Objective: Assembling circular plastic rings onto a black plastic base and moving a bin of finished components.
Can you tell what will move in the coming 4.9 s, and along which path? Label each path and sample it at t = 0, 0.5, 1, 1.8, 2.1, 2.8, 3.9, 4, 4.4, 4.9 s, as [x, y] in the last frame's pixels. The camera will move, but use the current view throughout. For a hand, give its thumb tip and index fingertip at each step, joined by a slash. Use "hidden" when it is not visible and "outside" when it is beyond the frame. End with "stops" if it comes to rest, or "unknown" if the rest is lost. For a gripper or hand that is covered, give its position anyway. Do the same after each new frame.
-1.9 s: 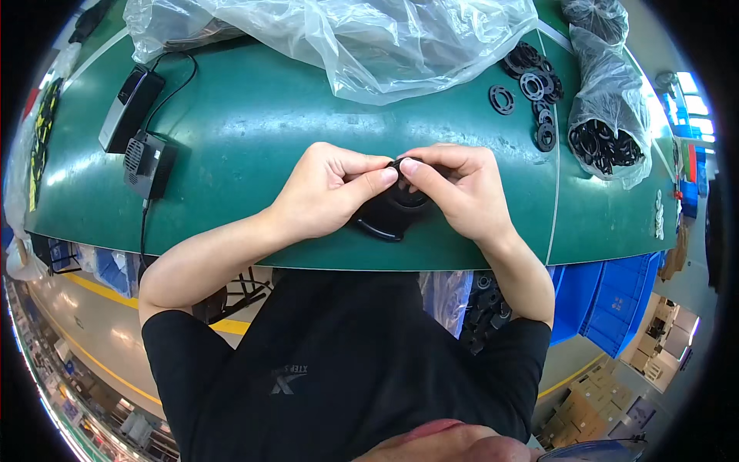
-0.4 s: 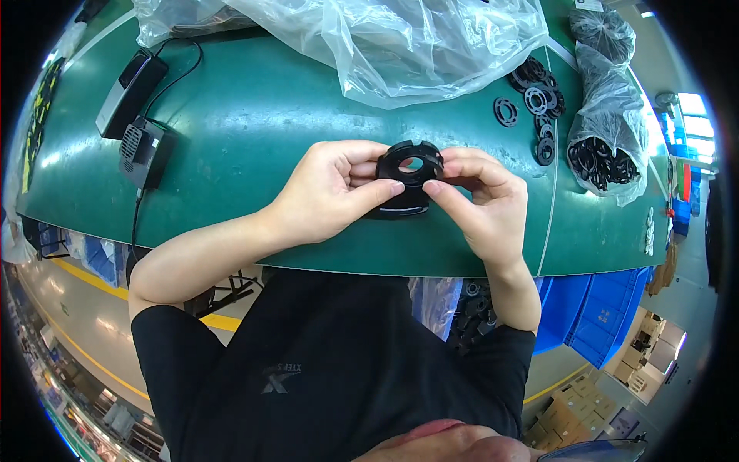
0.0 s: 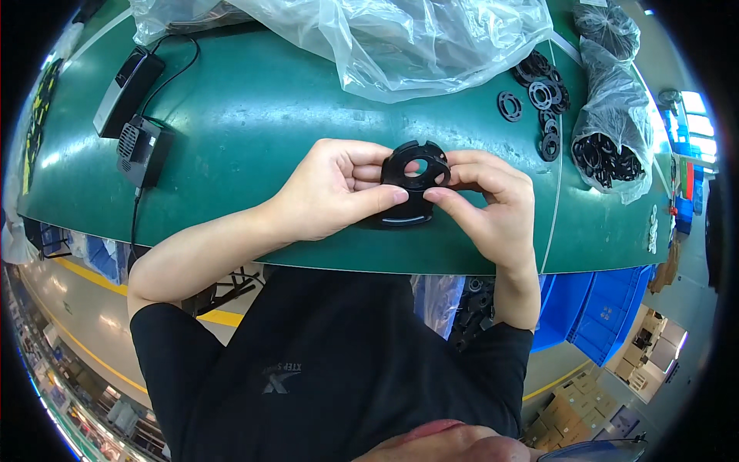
black plastic base plate: [409, 188] [405, 184] [401, 186] [407, 194] [404, 208] [404, 219] [420, 218] [425, 207] [426, 181] [426, 180]
left hand: [400, 193]/[415, 167] [395, 195]/[410, 168] [395, 193]/[407, 168] [399, 202]/[413, 152] [395, 193]/[413, 171] [395, 182]/[409, 175] [405, 188]/[421, 168] [408, 189]/[422, 171] [404, 182]/[416, 171] [404, 179]/[417, 165]
right hand: [434, 192]/[446, 175] [427, 187]/[443, 177] [416, 189]/[439, 165] [438, 177]/[437, 160] [423, 190]/[426, 176] [416, 188]/[413, 181] [432, 168]/[420, 171] [445, 158]/[432, 161] [446, 161]/[447, 131] [431, 171]/[423, 148]

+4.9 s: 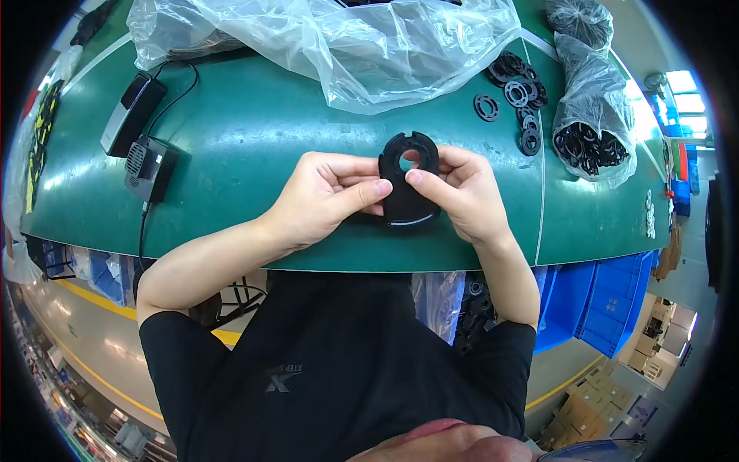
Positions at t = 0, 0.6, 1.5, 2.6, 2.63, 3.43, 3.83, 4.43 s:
black plastic base plate: [409, 181] [403, 211] hidden hidden hidden hidden hidden hidden
black plastic base plate: hidden hidden hidden hidden hidden hidden [375, 111] [374, 176]
left hand: [388, 182]/[400, 169] [384, 177]/[395, 185] [356, 161]/[373, 156] [391, 195]/[403, 191] [391, 195]/[404, 192] [396, 207]/[408, 208] [348, 122]/[388, 150] [369, 155]/[370, 146]
right hand: [413, 173]/[405, 153] [423, 176]/[409, 169] [485, 318]/[488, 320] [567, 252]/[574, 240] [567, 228]/[575, 213] outside [440, 100]/[432, 87] [431, 139]/[425, 125]

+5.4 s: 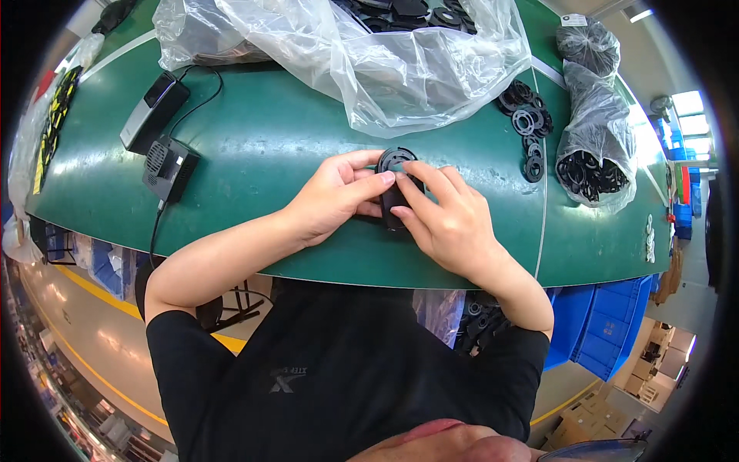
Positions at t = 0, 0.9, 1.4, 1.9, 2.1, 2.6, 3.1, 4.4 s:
black plastic base plate: [395, 191] [398, 203] [397, 204] [397, 203] [401, 200] [398, 198] [397, 198] [404, 207]
flat slotted black ring: [397, 165] [394, 181] [395, 182] [395, 181] [399, 180] [396, 176] [395, 177] [407, 187]
black C-shaped clip ring: hidden hidden [593, 160] [523, 170] [464, 167] [436, 193] [442, 189] [408, 185]
left hand: [388, 170]/[405, 161] [383, 174]/[395, 174] [383, 171]/[396, 173] [384, 170]/[398, 169] [388, 170]/[402, 166] [381, 166]/[398, 165] [380, 168]/[398, 167] [397, 190]/[412, 180]
right hand: [407, 205]/[407, 181] [540, 158]/[544, 152] [589, 164]/[590, 163] [539, 177]/[538, 170] [480, 175]/[480, 177] [444, 212]/[447, 171] [435, 203]/[452, 154] [405, 207]/[425, 162]

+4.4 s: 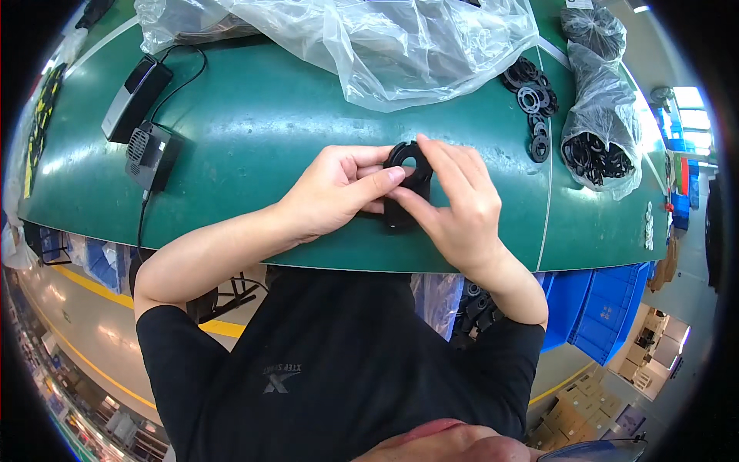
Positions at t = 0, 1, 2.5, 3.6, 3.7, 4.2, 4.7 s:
black plastic base plate: [405, 187] [397, 210] [399, 182] [404, 184] [402, 185] [401, 188] [403, 199]
flat slotted black ring: [408, 165] [408, 191] [402, 162] [408, 170] [407, 171] [405, 173] [403, 180]
black C-shaped clip ring: [409, 163] [409, 184] [403, 163] [410, 172] [407, 172] [405, 174] [402, 179]
left hand: [397, 169]/[413, 158] [397, 182]/[409, 176] [396, 183]/[402, 159] [395, 193]/[406, 166] [395, 195]/[405, 168] [393, 194]/[402, 171] [397, 196]/[405, 147]
right hand: [406, 187]/[428, 138] [414, 175]/[410, 159] [415, 186]/[430, 148] [422, 188]/[440, 176] [417, 189]/[435, 173] [416, 192]/[419, 158] [429, 183]/[422, 168]

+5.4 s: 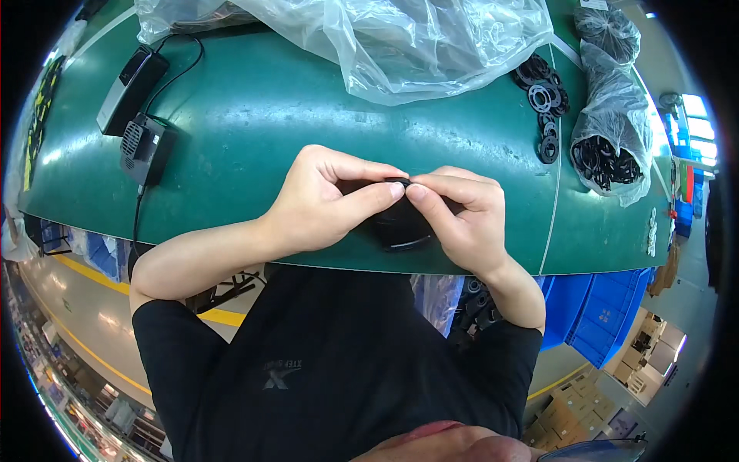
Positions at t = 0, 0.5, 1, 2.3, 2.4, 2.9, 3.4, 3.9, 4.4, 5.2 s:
black plastic base plate: [403, 217] [413, 215] [421, 187] [440, 299] [451, 291] hidden hidden hidden hidden hidden
flat slotted black ring: [406, 188] [406, 194] [421, 165] [451, 274] [452, 279] hidden hidden hidden hidden hidden
black C-shaped clip ring: [405, 186] [406, 192] [421, 164] hidden hidden hidden hidden hidden hidden hidden
left hand: [391, 189]/[406, 180] [402, 183]/[416, 171] [401, 185]/[418, 169] [370, 149]/[388, 153] [364, 144]/[382, 147] [353, 137]/[374, 139] [364, 150]/[376, 144] [396, 182]/[411, 176] [401, 195]/[416, 191] [400, 178]/[414, 174]
right hand: [413, 191]/[410, 182] [424, 179]/[417, 176] [432, 170]/[438, 133] [456, 294]/[452, 280] [467, 288]/[464, 277] [478, 300]/[488, 303] [493, 285]/[494, 286] [581, 213]/[581, 205] outside outside

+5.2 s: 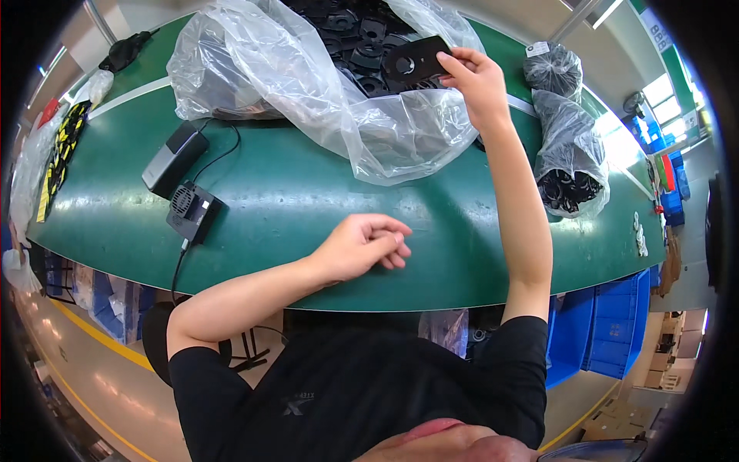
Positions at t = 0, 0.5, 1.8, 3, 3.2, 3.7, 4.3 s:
black plastic base plate: [417, 61] [408, 208] [404, 236] [398, 244] stops
flat slotted black ring: [513, 191] [513, 191] [486, 197] [399, 225] stops
tangled bunch of black clip rings: hidden hidden hidden hidden [557, 187] [547, 183] [544, 203]
left hand: [400, 236]/[410, 233] [387, 204]/[398, 200] [392, 213]/[407, 214] [393, 232]/[400, 225] stops
right hand: [439, 60]/[443, 56] [438, 221]/[438, 207] [494, 208]/[494, 204] [505, 200]/[507, 191] [563, 191]/[567, 189] [550, 186]/[555, 185] [564, 203]/[563, 198]

